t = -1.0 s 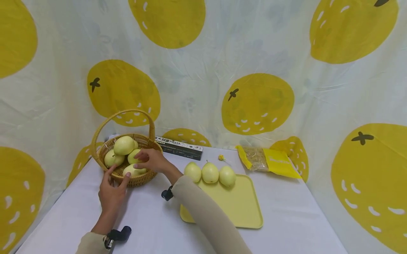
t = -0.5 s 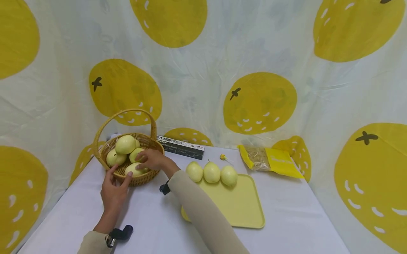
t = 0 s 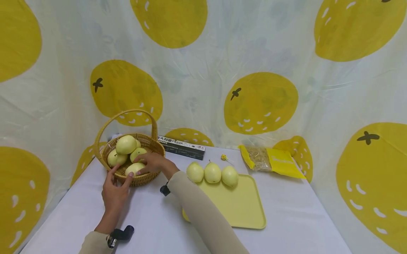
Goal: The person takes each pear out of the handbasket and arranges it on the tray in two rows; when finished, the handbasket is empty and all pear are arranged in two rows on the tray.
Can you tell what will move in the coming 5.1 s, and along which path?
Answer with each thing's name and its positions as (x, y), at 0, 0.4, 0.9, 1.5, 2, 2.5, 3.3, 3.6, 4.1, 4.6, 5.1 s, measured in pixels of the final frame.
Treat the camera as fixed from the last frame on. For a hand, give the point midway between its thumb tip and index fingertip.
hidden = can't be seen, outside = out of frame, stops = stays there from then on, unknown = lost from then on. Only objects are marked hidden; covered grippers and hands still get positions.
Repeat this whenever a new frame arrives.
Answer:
pale yellow pear: (135, 170) (136, 165) (138, 158) (150, 153) (164, 151) (186, 150) (221, 156) (233, 159) (247, 168) (249, 176) (247, 178)
right hand: (138, 169) (139, 162) (142, 157) (154, 152) (169, 151) (191, 151) (226, 157) (239, 160) (254, 168) (257, 175) (256, 177)

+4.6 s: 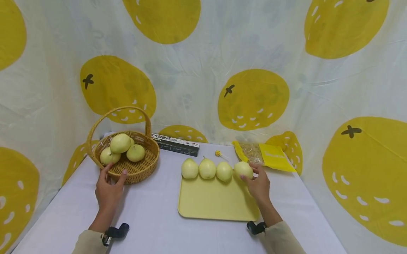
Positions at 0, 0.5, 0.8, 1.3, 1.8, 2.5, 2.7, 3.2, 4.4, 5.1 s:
right hand: (250, 170) (249, 171) (250, 172) (252, 169) (234, 155) (195, 147) (185, 146) (159, 148) (136, 146) (136, 152)

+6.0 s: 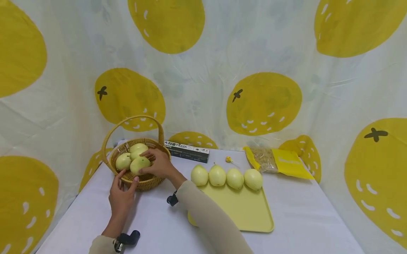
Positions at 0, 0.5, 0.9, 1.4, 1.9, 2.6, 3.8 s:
pale yellow pear: (140, 166) (150, 164) (161, 162) (178, 168) (193, 181) (199, 197) (198, 194)
right hand: (142, 164) (151, 163) (164, 162) (182, 168) (196, 181) (201, 198) (200, 197)

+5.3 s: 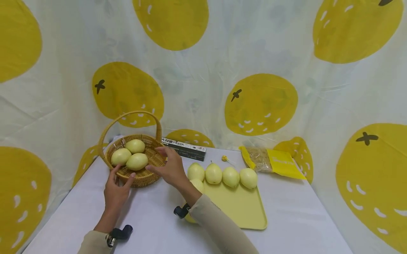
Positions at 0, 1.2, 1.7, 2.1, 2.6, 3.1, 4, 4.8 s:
pale yellow pear: (137, 162) (135, 162) (136, 161) (138, 156) (152, 153) (174, 158) (212, 175) (214, 194)
right hand: (154, 159) (136, 158) (137, 159) (138, 154) (153, 152) (177, 157) (216, 175) (217, 195)

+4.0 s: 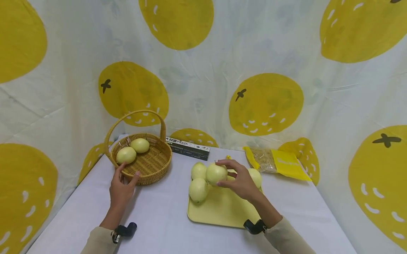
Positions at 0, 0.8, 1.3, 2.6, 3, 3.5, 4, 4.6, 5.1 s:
pale yellow pear: (216, 174) (218, 193) stops
right hand: (220, 174) (221, 195) (221, 194) (189, 164) (169, 158) (149, 153) (135, 153) (129, 154) (135, 153)

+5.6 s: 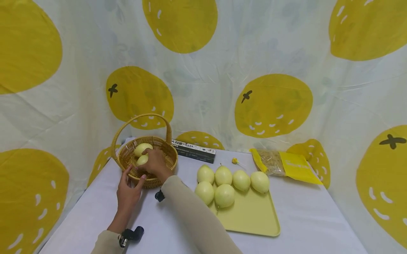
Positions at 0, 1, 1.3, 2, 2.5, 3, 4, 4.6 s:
pale yellow pear: (144, 162) (147, 158) (159, 156) (199, 160) (230, 174) (244, 190) (245, 200) (245, 199)
right hand: (142, 161) (147, 159) (157, 157) (199, 163) (231, 176) (246, 193) (247, 201) (248, 201)

